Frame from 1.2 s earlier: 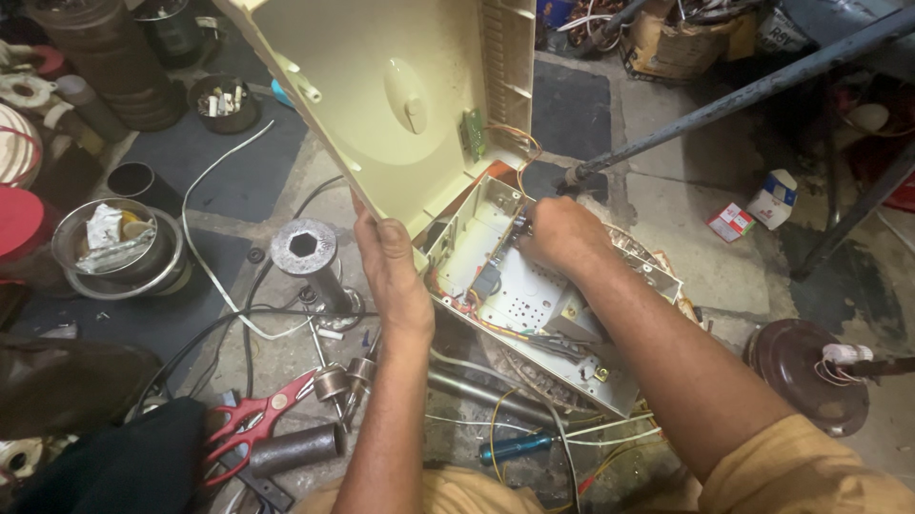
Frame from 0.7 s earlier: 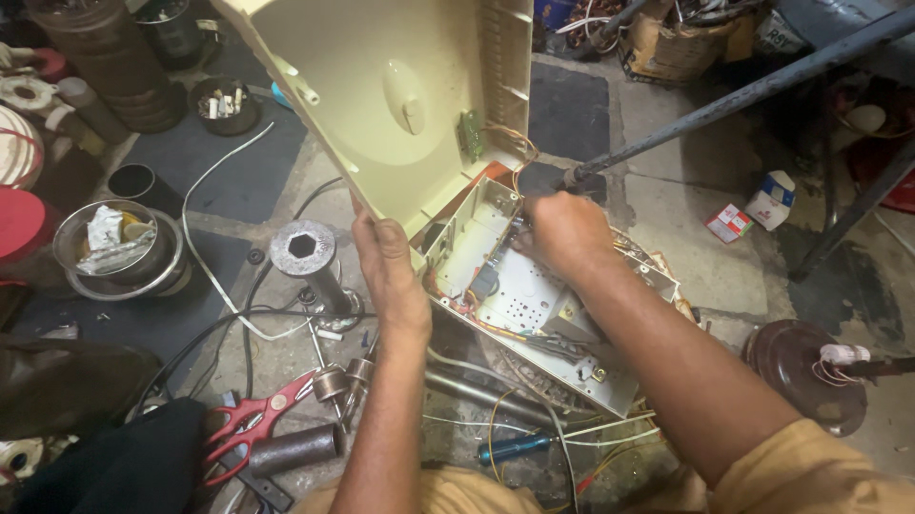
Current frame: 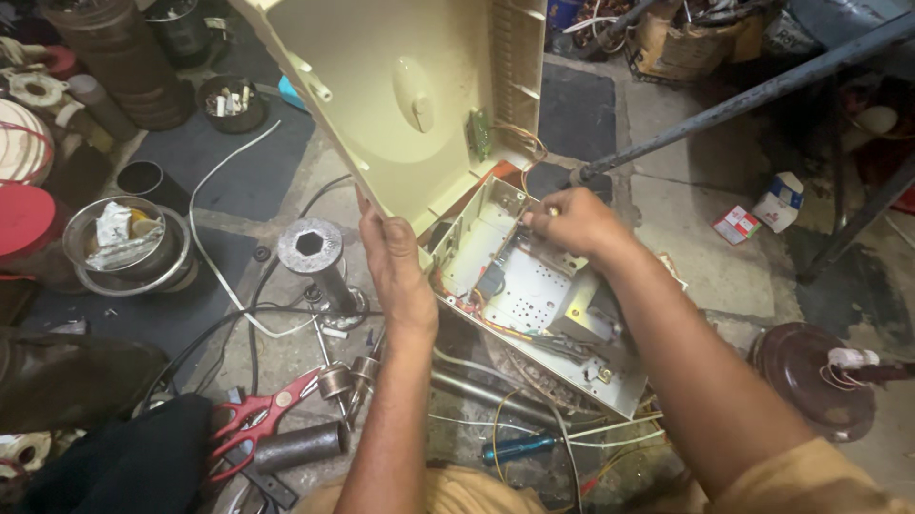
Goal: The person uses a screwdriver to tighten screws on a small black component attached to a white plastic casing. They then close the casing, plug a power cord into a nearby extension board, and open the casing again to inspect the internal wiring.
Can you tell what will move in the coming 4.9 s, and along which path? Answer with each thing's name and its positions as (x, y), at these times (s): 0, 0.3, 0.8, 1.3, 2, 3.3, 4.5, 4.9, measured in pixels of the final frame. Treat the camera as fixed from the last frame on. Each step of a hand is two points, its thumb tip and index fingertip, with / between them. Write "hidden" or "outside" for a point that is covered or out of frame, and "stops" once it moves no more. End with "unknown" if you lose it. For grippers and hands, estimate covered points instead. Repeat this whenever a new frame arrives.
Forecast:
cream plastic casing lid: (407, 100) (405, 101) (406, 100) (407, 99) (408, 96) (358, 53) (371, 56) (367, 57)
white casing base with transformer: (550, 300) (550, 300) (550, 300) (550, 300) (550, 300) (580, 285) (547, 294) (547, 294)
small yellow screwdriver: hidden hidden hidden hidden hidden (483, 312) (475, 336) (476, 337)
right hand: (526, 220)/(534, 222) (526, 219)/(526, 230) (527, 218)/(525, 230) (523, 242)/(536, 237) (515, 256)/(517, 245) (482, 318)/(527, 236) (494, 277)/(526, 233) (494, 278)/(521, 230)

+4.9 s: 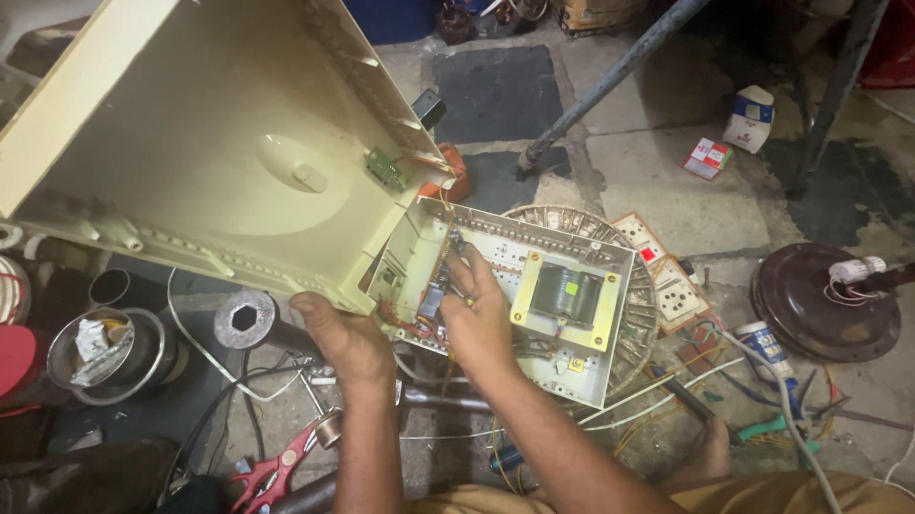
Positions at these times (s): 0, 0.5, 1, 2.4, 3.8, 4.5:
cream plastic casing lid: (236, 147) (240, 147) (241, 148) (235, 151) (501, 279) (498, 280)
white casing base with transformer: (509, 300) (509, 300) (509, 300) (509, 300) (486, 353) (486, 353)
left hand: (296, 309)/(304, 248) (297, 310)/(302, 248) (302, 312)/(303, 246) (290, 310)/(302, 252) (445, 357)/(345, 275) (439, 355)/(350, 283)
right hand: (450, 302)/(467, 244) (455, 299)/(488, 254) (450, 301)/(475, 253) (440, 304)/(446, 254) (616, 332)/(613, 305) (591, 347)/(597, 324)

